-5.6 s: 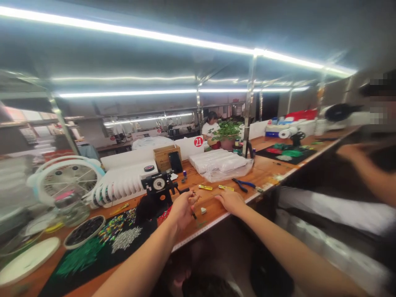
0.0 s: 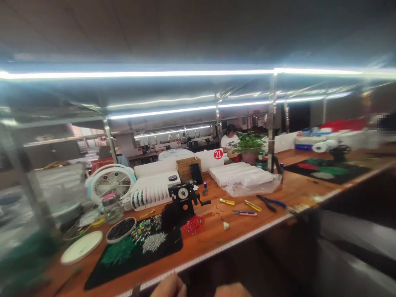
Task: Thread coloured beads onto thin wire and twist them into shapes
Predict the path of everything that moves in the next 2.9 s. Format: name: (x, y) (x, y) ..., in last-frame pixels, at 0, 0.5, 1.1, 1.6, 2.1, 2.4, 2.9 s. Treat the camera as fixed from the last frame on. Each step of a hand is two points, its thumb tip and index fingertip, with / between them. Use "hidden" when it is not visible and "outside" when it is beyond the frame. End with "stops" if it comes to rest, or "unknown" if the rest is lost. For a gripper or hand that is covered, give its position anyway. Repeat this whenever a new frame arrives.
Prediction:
thin wire strung with green and black beads: hidden hidden hidden (197, 272) (197, 272) (199, 272) (197, 282)

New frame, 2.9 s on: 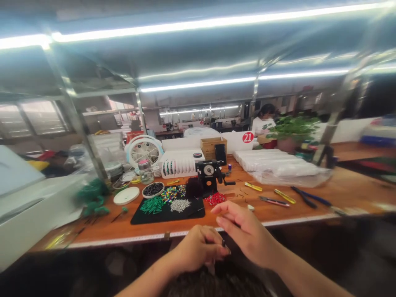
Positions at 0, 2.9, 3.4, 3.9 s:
thin wire strung with green and black beads: (223, 242) hidden hidden (239, 210)

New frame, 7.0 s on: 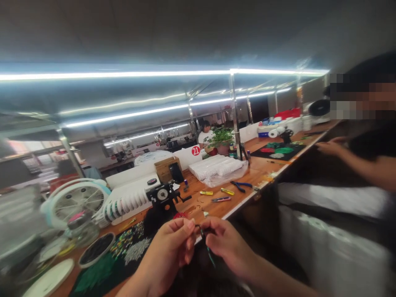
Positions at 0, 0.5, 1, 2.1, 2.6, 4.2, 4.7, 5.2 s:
thin wire strung with green and black beads: (205, 238) (188, 258) (185, 271) (177, 276) (177, 275) outside outside outside
left hand: (196, 220)/(191, 238) (188, 252)/(186, 267) (184, 271)/(183, 281) (176, 276)/(177, 279) (177, 275)/(178, 278) (174, 291)/outside outside outside
right hand: (205, 237)/(199, 235) (191, 252)/(198, 264) (185, 266)/(189, 278) (181, 268)/(180, 272) (181, 268)/(180, 270) (184, 292)/(187, 294) unknown

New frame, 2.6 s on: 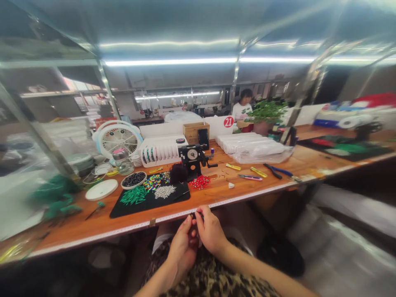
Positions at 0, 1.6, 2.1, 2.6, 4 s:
thin wire strung with green and black beads: (194, 216) (197, 234) (186, 246) (194, 238) (211, 230)
left hand: (193, 216)/(193, 218) (192, 226)/(193, 235) (182, 236)/(183, 239) (178, 232)/(177, 238) (205, 244)/(197, 247)
right hand: (198, 213)/(196, 214) (199, 229)/(199, 231) unknown

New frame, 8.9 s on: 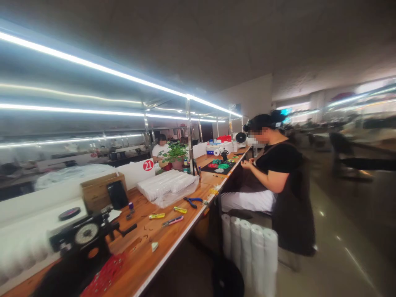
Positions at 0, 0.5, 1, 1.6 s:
right hand: (209, 202)/(193, 231) (187, 254)/outside (151, 293)/outside outside

